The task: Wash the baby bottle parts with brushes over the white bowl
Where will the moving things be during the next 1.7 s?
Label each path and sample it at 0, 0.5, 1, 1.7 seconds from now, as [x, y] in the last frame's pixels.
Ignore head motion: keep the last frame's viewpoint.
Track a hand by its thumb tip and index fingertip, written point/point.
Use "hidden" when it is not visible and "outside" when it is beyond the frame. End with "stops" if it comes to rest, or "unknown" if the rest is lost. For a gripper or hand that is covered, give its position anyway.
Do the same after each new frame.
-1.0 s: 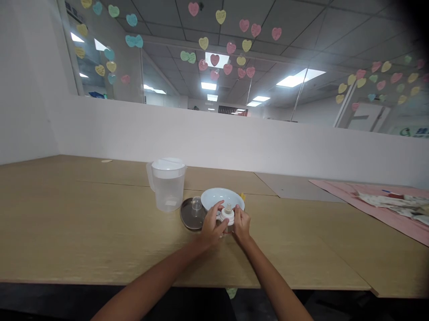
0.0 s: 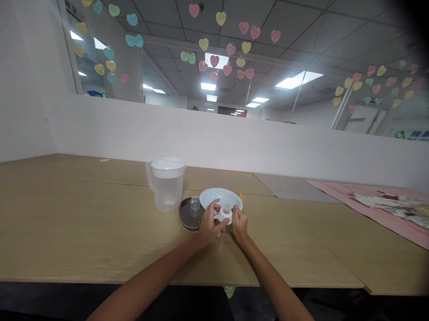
clear dome bottle cap: [195, 204] [195, 204] [197, 199] [201, 192]
left hand: [227, 219]/[220, 201] [223, 217]/[222, 205] [197, 205]/[198, 196] [202, 198]/[195, 188]

